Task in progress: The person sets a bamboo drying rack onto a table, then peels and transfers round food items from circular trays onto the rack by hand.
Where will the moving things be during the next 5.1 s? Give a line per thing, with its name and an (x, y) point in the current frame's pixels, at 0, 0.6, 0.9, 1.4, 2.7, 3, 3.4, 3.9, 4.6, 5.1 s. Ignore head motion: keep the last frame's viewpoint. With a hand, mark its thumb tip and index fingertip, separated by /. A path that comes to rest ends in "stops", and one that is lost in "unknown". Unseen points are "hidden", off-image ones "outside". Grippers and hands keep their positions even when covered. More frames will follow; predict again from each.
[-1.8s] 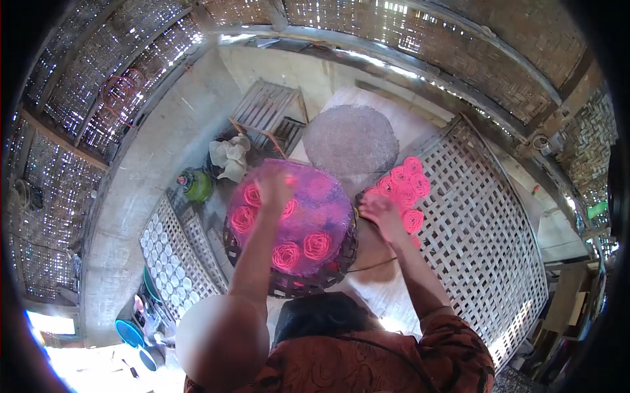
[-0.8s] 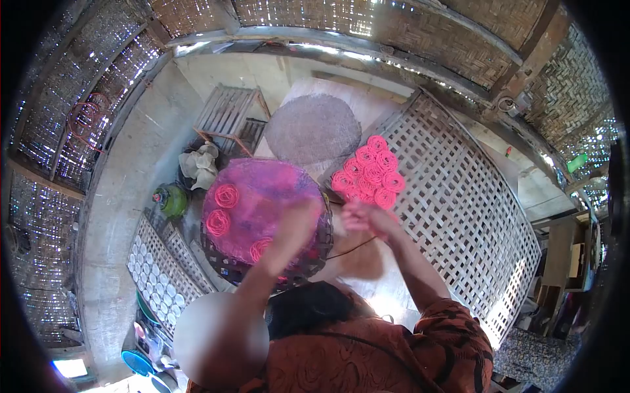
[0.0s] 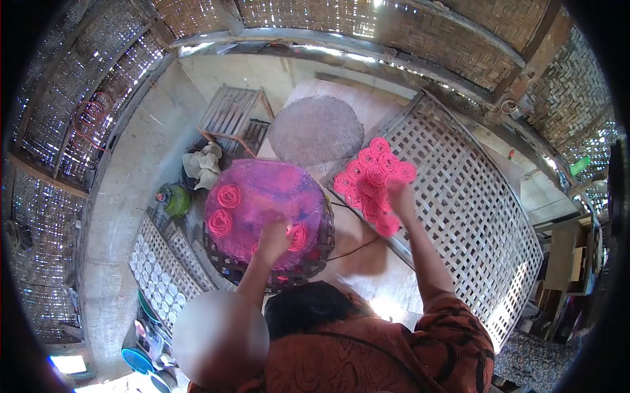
purple mesh liner with blue stains: (266, 211) (266, 211) (266, 211) (266, 211) (266, 211) (266, 211) (266, 211) (266, 211) (263, 212) (249, 203)
pink swirl cracker: (294, 237) (405, 213) (401, 213) (399, 213) (399, 213) (399, 213) (399, 213) (399, 213) hidden hidden
pink swirl cracker: (264, 251) (264, 251) (266, 251) (268, 251) (407, 198) (407, 198) (407, 198) (407, 198) hidden hidden
pink swirl cracker: (228, 196) (228, 196) (228, 196) (228, 196) (345, 214) (425, 183) (417, 184) (412, 187) stops
pink swirl cracker: (219, 222) (219, 222) (219, 222) (219, 222) (219, 222) (220, 221) (219, 221) (266, 233) (399, 236) (393, 243)
left hand: (291, 231)/(288, 227) (260, 247)/(253, 233) (258, 251)/(251, 241) (269, 249)/(267, 246) (324, 213)/(329, 209) (233, 213)/(230, 198) (217, 222)/(213, 212) (269, 241)/(268, 228) (294, 249)/(293, 242) (262, 223)/(258, 218)
right hand: (388, 189)/(390, 185) (400, 211)/(398, 207) (406, 211)/(406, 204) (322, 239)/(320, 235) (355, 213)/(347, 210) (424, 183)/(426, 180) (424, 185)/(427, 177) (296, 220)/(289, 228) (406, 237)/(409, 228) (296, 220)/(280, 198)

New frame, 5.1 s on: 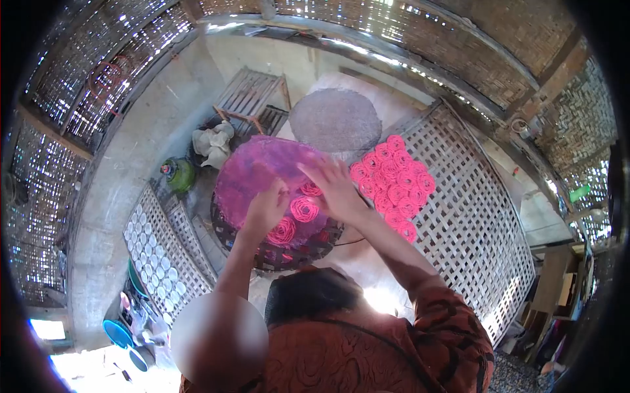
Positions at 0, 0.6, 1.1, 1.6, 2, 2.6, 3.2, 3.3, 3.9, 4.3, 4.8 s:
purple mesh liner with blue stains: (268, 177) (299, 89) (326, 124) (330, 128) stops
pink swirl cracker: (311, 187) (311, 187) (311, 187) (310, 194) (331, 184) (417, 221) hidden hidden hidden hidden hidden
pink swirl cracker: hidden (293, 166) (293, 166) (304, 172) (308, 170) (363, 159) (441, 206) (434, 208) (428, 207) (428, 207) hidden
pink swirl cracker: (304, 208) (304, 208) (304, 208) (304, 208) (304, 208) (304, 208) (304, 208) (304, 208) (310, 224) (323, 210) (444, 191)
pink swirl cracker: hidden (281, 210) (281, 210) (281, 210) (281, 210) (281, 210) (281, 210) (282, 210) (284, 212) (284, 209) (313, 196)
left hand: (284, 194)/(281, 188) (296, 242)/(294, 230) (297, 248)/(298, 238) (302, 185)/(308, 174) (307, 189)/(312, 176) (350, 159)/(349, 154) (342, 197)/(345, 187) (319, 193)/(321, 184) (284, 227)/(283, 218) (281, 218)/(282, 214) (302, 185)/(306, 184)
right hand: (320, 194)/(308, 170) (344, 78)/(336, 71) (337, 155)/(330, 146) (310, 201)/(316, 193) (348, 174)/(341, 177) (427, 217)/(428, 212) (441, 206)/(440, 202) (440, 207)/(440, 202) (309, 240)/(313, 227) (336, 209)/(334, 207) (454, 191)/(452, 189)

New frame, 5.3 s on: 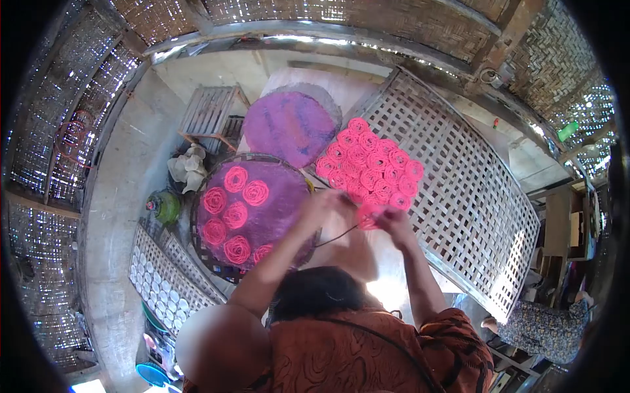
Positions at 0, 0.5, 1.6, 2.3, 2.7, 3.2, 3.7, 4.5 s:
purple mesh liner: (252, 215) (252, 215) (252, 215) (252, 215) (269, 216) (280, 217) (280, 217) (283, 212)
pink swirl cracker: (370, 216) (406, 228) hidden hidden hidden hidden hidden hidden
pink swirl cracker: (255, 193) (257, 195) (413, 213) hidden hidden hidden hidden hidden
pink swirl cracker: (235, 179) (235, 179) (245, 178) (421, 207) (418, 197) hidden hidden hidden
pink swirl cracker: (234, 214) (234, 214) (234, 214) (243, 213) (252, 204) (427, 192) (421, 180) hidden
pink swirl cracker: (214, 200) (214, 200) (214, 200) (214, 200) (214, 200) (246, 184) stops
pink swirl cracker: (214, 231) (214, 231) (214, 231) (214, 231) (214, 231) (214, 231) (222, 224) (237, 214)
pink swirl cracker: (236, 250) (236, 250) (236, 250) (236, 250) (236, 250) (236, 250) (236, 250) (251, 241)
pink swirl cracker: (265, 255) (265, 255) (265, 255) (265, 255) (265, 255) (265, 255) (265, 255) (280, 260)
left hand: (330, 199)/(331, 191) (260, 193)/(257, 183) (240, 182)/(235, 177) (251, 207)/(252, 198) (260, 208)/(260, 206) (282, 191)/(278, 178) (256, 187)/(248, 178) (223, 218)/(216, 217)
right hand: (380, 213)/(375, 209) (413, 227)/(415, 221) (420, 214)/(422, 206) (425, 197)/(423, 192) (414, 198)/(420, 195) (429, 186)/(427, 186) (419, 186)/(422, 179) (245, 190)/(243, 184)

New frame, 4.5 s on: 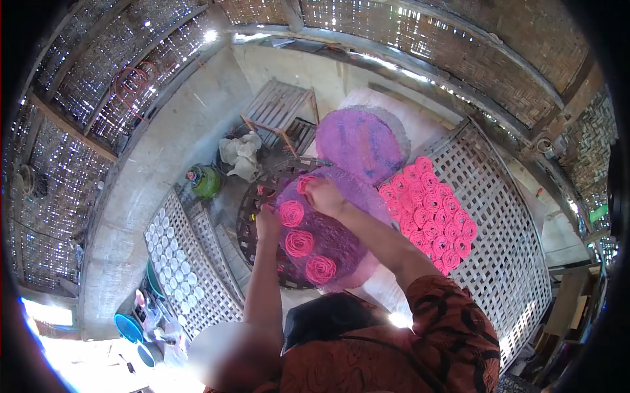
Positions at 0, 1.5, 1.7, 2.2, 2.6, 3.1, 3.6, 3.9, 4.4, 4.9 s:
purple mesh liner: (332, 224) (341, 207) (340, 212) (366, 205) (347, 208) (363, 194) (391, 133) (369, 102) (361, 143) (358, 144)
round dark woven bamboo tray: (303, 224) (303, 224) (303, 224) (303, 224) (303, 224) (303, 224) (303, 224) (303, 224) (303, 224) (289, 208)
pink swirl cracker: (291, 213) (453, 170) (450, 170) hidden hidden hidden hidden hidden hidden hidden
pink swirl cracker: (299, 243) (330, 211) (324, 214) (394, 192) (464, 181) (462, 181) hidden hidden hidden hidden
pink swirl cracker: (320, 269) (339, 242) (336, 244) (338, 242) (340, 239) (394, 214) (481, 193) (470, 194) (462, 190) hidden
left hand: (277, 213)/(271, 210) (293, 215)/(295, 212) (297, 231)/(297, 228) (355, 217)/(357, 213) (313, 232)/(311, 227) (368, 219)/(370, 211) (381, 116)/(387, 112) (354, 102)/(356, 96) (361, 157)/(361, 159) (203, 216)/(203, 212)
right hand: (310, 193)/(310, 188) (446, 171)/(445, 170) (451, 174)/(449, 174) (378, 207)/(373, 201) (463, 180)/(461, 178) (386, 221)/(382, 214) (481, 192)/(478, 189) (470, 197)/(473, 192) (373, 228)/(377, 228) (347, 216)/(349, 214)

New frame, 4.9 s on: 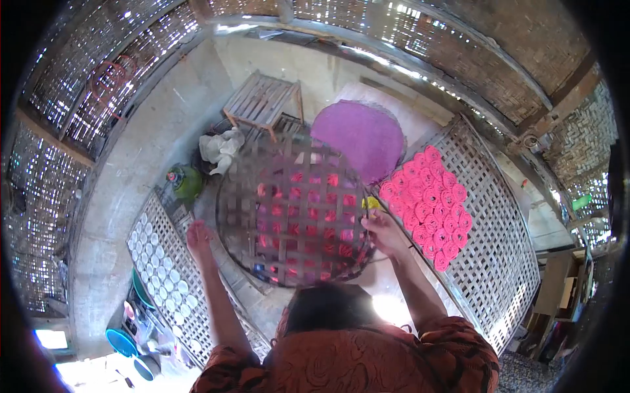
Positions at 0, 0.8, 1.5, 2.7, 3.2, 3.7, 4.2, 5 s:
round dark woven bamboo tray: (294, 210) (360, 132) stops
round bamboo tray with purple liner: hidden (311, 230) (312, 235) (314, 235) (316, 234) (334, 223) (426, 241) (438, 253)
small yellow cup: (371, 205) (371, 205) (341, 220) (407, 270) (407, 270) (407, 270) (407, 270) hidden
pink swirl cracker: hidden (349, 204) hidden (354, 231) (457, 269) (450, 276) (472, 296) hidden
pink swirl cracker: hidden (351, 262) (351, 262) (351, 262) (356, 281) (413, 285) (481, 264) (486, 262)
pink swirl cracker: hidden (333, 286) (333, 286) (333, 286) (332, 302) (397, 318) (505, 313) (514, 309)
pink swirl cracker: hidden (331, 239) (331, 239) (331, 239) (334, 241) (365, 223) (446, 235) (457, 254)
pink swirl cracker: hidden (349, 204) (349, 204) (349, 204) (351, 207) (375, 178) (449, 197) (465, 218)
pink swirl cracker: hidden (324, 211) (324, 211) (324, 211) (325, 211) (344, 185) (425, 204) (439, 224)
left hand: (202, 226)/(202, 221) (259, 227)/(248, 214) (326, 238)/(326, 223) (294, 260)/(289, 242) (257, 236)/(260, 232) (263, 238)/(263, 224) (385, 268)/(380, 247) (398, 282)/(395, 265)
right hand: (366, 218)/(366, 215) (364, 185)/(369, 175) (333, 227)/(336, 215) (355, 235)/(363, 227) (465, 266)/(463, 261) (455, 275)/(454, 270) (466, 265)/(470, 258) (488, 250)/(483, 250)

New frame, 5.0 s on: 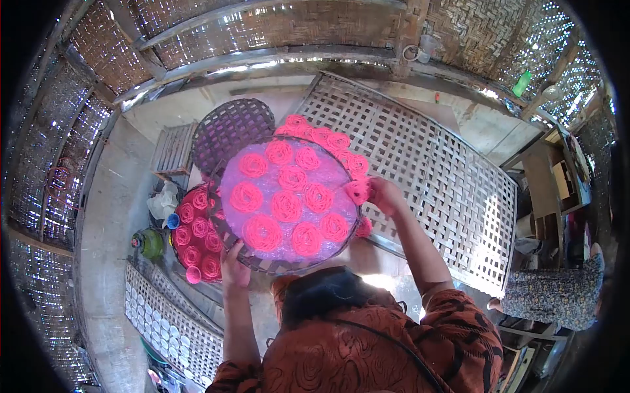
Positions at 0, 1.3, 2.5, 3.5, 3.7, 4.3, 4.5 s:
round bamboo tray with purple liner: (285, 204) (278, 201) (302, 199) (288, 200) (296, 200) (296, 195) (286, 196)
pink swirl cracker: (334, 227) (367, 184) hidden hidden hidden hidden hidden
pink swirl cracker: (317, 197) (307, 190) (335, 195) (375, 179) (370, 166) hidden hidden
pink swirl cracker: (307, 158) (294, 154) (326, 157) (312, 156) (321, 158) (355, 144) (364, 141)
pink swirl cracker: (292, 178) (280, 174) (310, 175) (296, 174) (305, 175) (305, 172) (294, 173)
left hand: (238, 244)/(233, 230) (235, 239)/(230, 230) (255, 229)/(250, 217) (240, 230)/(236, 222) (248, 230)/(243, 221) (249, 226)/(246, 217) (242, 229)/(239, 221)
right hand: (371, 178)/(364, 180) (377, 180)/(376, 180) (352, 177)/(354, 179) (385, 168)/(383, 166) (367, 166)/(365, 160) (363, 134)/(362, 134) (368, 129)/(367, 128)

